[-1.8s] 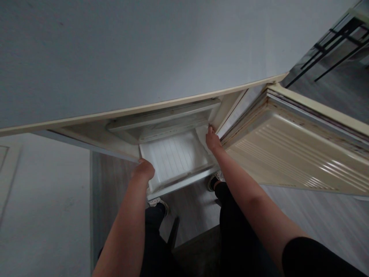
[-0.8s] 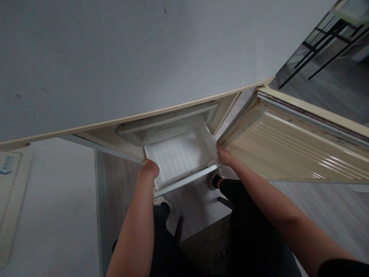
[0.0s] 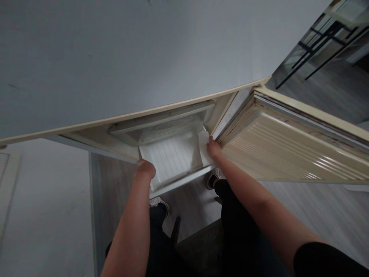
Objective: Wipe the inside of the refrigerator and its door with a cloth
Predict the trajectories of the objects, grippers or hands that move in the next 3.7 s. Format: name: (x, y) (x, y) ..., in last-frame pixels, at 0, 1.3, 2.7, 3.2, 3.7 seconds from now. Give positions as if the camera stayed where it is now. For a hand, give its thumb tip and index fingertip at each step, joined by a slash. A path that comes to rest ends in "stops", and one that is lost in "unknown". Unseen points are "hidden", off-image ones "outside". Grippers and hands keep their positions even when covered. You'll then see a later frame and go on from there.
white cloth: (204, 145) hidden hidden (212, 159) (188, 187)

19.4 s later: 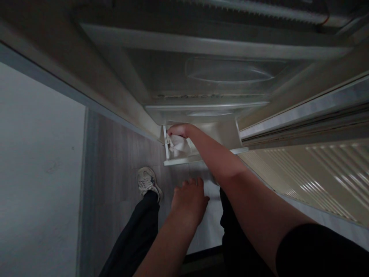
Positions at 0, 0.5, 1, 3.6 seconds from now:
left hand: (205, 198)/(200, 182) (207, 197)/(202, 183) (209, 195)/(204, 185) (214, 194)/(207, 178)

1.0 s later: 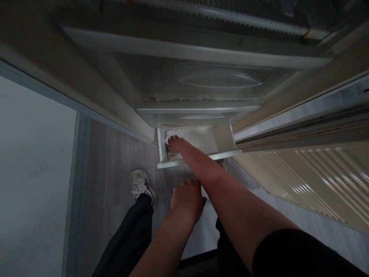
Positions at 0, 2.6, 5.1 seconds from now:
left hand: (202, 198)/(198, 188) (207, 198)/(201, 182) (209, 192)/(203, 181)

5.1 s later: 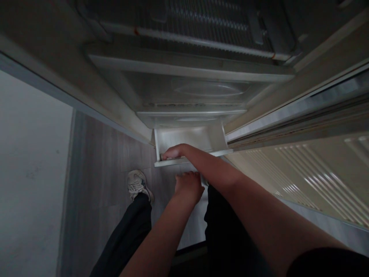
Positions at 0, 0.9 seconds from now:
left hand: (202, 187)/(197, 178) (209, 192)/(203, 182)

